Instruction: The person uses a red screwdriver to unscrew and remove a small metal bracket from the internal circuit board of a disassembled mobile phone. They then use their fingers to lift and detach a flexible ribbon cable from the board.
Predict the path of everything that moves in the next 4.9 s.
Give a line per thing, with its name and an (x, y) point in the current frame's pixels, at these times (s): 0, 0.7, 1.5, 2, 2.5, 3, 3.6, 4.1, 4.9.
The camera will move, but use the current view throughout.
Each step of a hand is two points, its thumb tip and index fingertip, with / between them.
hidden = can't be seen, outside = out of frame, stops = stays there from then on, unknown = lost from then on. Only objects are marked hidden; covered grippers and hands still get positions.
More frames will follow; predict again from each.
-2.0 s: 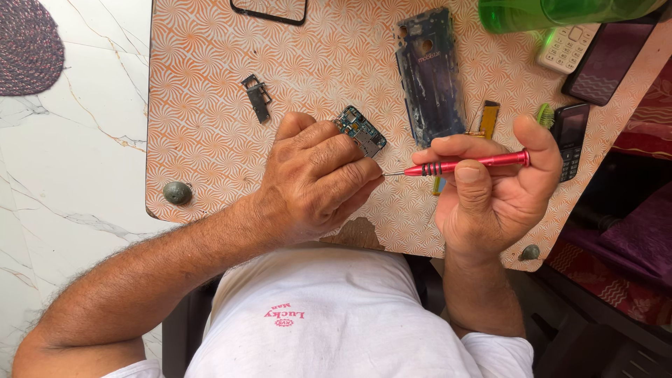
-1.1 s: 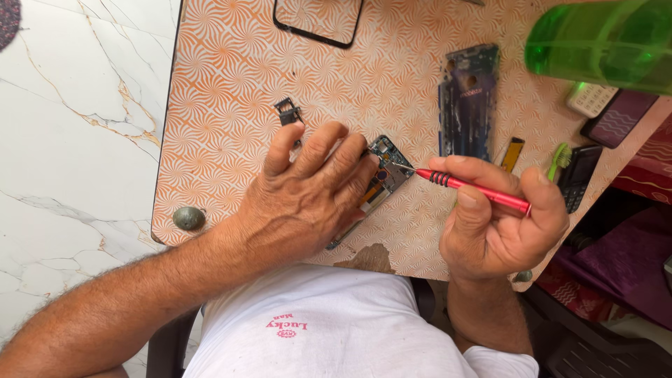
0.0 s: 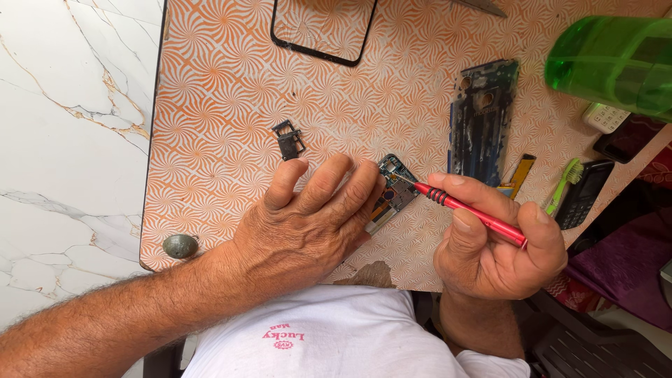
red precision screwdriver: (462, 208) (479, 209) (475, 201) (470, 199) (461, 202) (441, 220) (444, 222) (442, 226) (445, 230)
opened smartphone with exposed circuit board: (375, 206) (379, 209) (382, 212) (381, 213) (378, 211) (369, 228) (363, 233) (363, 229) (365, 227)
left hand: (365, 226)/(371, 178) (361, 237)/(376, 182) (361, 240)/(377, 182) (363, 240)/(377, 184) (362, 234)/(377, 181) (356, 229)/(366, 184) (355, 245)/(368, 189) stops
right hand: (466, 220)/(540, 206) (484, 223)/(563, 206) (473, 208)/(544, 193) (472, 204)/(539, 185) (455, 207)/(520, 186) (429, 216)/(462, 206) (428, 226)/(487, 219) (416, 228)/(465, 226) (429, 225)/(480, 226)

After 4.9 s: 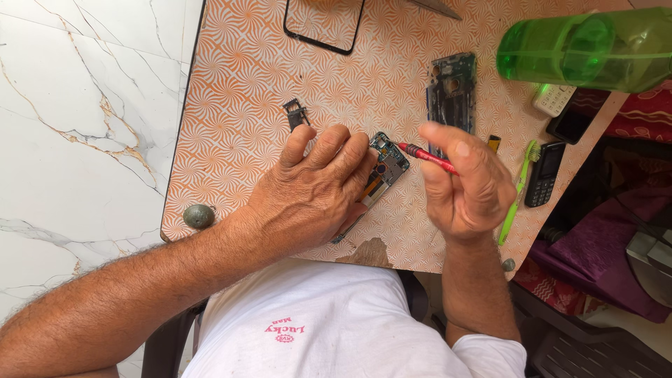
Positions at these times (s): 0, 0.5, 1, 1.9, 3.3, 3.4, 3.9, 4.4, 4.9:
red precision screwdriver: (433, 160) (435, 161) (436, 158) (436, 163) (445, 139) (463, 157) (474, 197) (488, 193) (479, 187)
opened smartphone with exposed circuit board: (366, 184) (371, 182) (371, 184) (381, 191) (379, 198) (381, 197) (385, 182) stops
left hand: (359, 212)/(369, 150) (359, 214)/(370, 151) (359, 214)/(371, 151) (362, 213)/(377, 153) (356, 210)/(370, 148) (357, 208)/(371, 148) (356, 203)/(379, 133) (376, 199)/(377, 193) (434, 207)/(430, 198)
right hand: (419, 164)/(458, 143) (424, 166)/(454, 146) (420, 166)/(456, 147) (420, 167)/(452, 149) (430, 137)/(478, 107) (457, 153)/(510, 120) (460, 194)/(513, 179) (495, 191)/(540, 172) (503, 190)/(527, 157)

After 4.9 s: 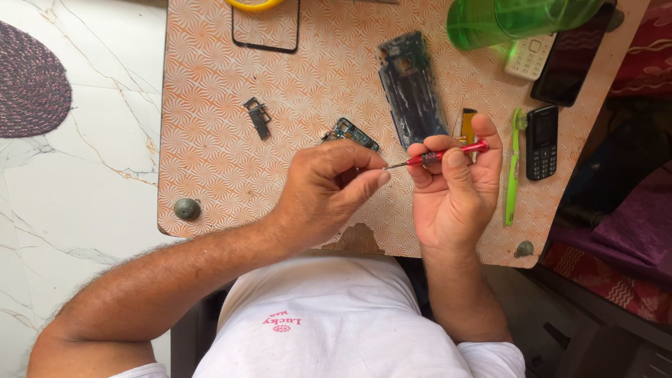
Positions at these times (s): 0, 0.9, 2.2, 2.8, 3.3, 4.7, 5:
red precision screwdriver: (439, 156) (440, 170) (426, 177) (414, 159) (409, 149) (434, 154) (456, 156)
opened smartphone with exposed circuit board: (334, 163) (334, 163) (334, 163) (334, 163) (320, 169) (326, 174) (326, 174)
left hand: (385, 176)/(382, 170) (368, 181)/(363, 169) (365, 176)/(354, 158) (319, 185)/(314, 153) (320, 193)/(317, 151) (331, 197)/(305, 147) (346, 236)/(328, 223)
right hand: (457, 153)/(480, 120) (447, 169)/(493, 144) (429, 177)/(482, 156) (417, 163)/(467, 136) (414, 151)/(465, 123) (437, 154)/(496, 130) (453, 153)/(511, 131)

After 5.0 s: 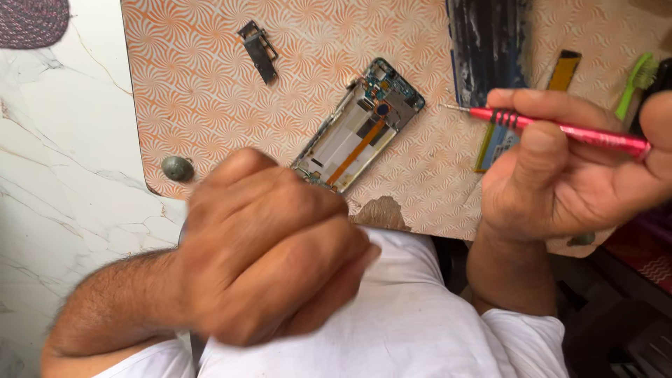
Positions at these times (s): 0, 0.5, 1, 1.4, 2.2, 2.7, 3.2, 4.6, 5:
red precision screwdriver: (546, 126) (483, 168) (455, 160) (455, 160) (509, 149) (541, 158) (575, 184) (519, 143) (509, 141)
opened smartphone with exposed circuit board: (355, 128) (362, 138) (363, 135) (361, 135) (354, 133) (350, 143) (349, 174) (352, 171) (347, 178)
left hand: (374, 241)/(351, 230) (355, 179)/(373, 128) (349, 195)/(365, 119) (346, 196)/(363, 116) (355, 172)/(332, 82) (357, 161)/(334, 137) (354, 182)/(372, 161) (335, 182)/(374, 136) (333, 184)/(377, 138)
right hand: (544, 123)/(657, 98) (481, 173)/(565, 154) (456, 165)/(521, 145) (458, 163)/(530, 147) (518, 151)/(609, 139) (547, 168)/(658, 159) (596, 193)/outside (511, 138)/(598, 102) (517, 135)/(632, 95)

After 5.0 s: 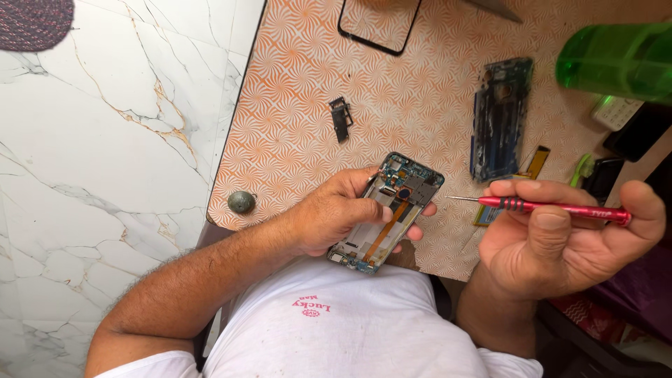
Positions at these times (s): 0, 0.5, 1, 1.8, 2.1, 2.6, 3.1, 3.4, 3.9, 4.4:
red precision screwdriver: (541, 208) (531, 206) (539, 208) (501, 200) (495, 199) (482, 198) (483, 200) (497, 202) (490, 199) (487, 199)
left hand: (385, 219)/(423, 185) (383, 219)/(424, 189) (386, 216)/(424, 184) (389, 207)/(422, 178) (390, 207)/(422, 178) (389, 202)/(421, 177) stops
right hand: (553, 206)/(626, 191) (540, 209)/(618, 194) (548, 208)/(630, 197) (501, 212)/(580, 202) (494, 208)/(572, 198) (460, 208)/(503, 190) (465, 217)/(527, 205) (489, 213)/(554, 195) (483, 210)/(536, 194) (477, 201)/(535, 198)

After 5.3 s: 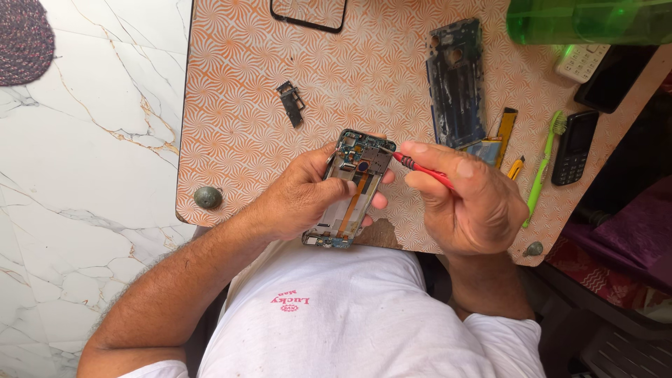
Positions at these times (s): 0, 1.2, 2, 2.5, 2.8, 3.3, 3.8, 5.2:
red precision screwdriver: (425, 171) (426, 172) (466, 200) (466, 193) (482, 208) (487, 211) (501, 215) (516, 191)
opened smartphone with exposed circuit board: (349, 189) (347, 189) (357, 182) (368, 159) (368, 159) (368, 159) (368, 159) (358, 160)
left hand: (351, 187)/(381, 154) (348, 184)/(379, 151) (350, 179)/(353, 159) (350, 164)/(318, 151) (410, 205)/(410, 182) (417, 193)/(414, 180) (420, 193)/(410, 186) (374, 180)/(344, 137)
right hand: (412, 176)/(431, 160) (406, 167)/(430, 146) (458, 204)/(512, 186) (454, 194)/(510, 175) (469, 207)/(546, 193) (471, 210)/(561, 200) (486, 221)/(586, 214) (514, 193)/(610, 176)

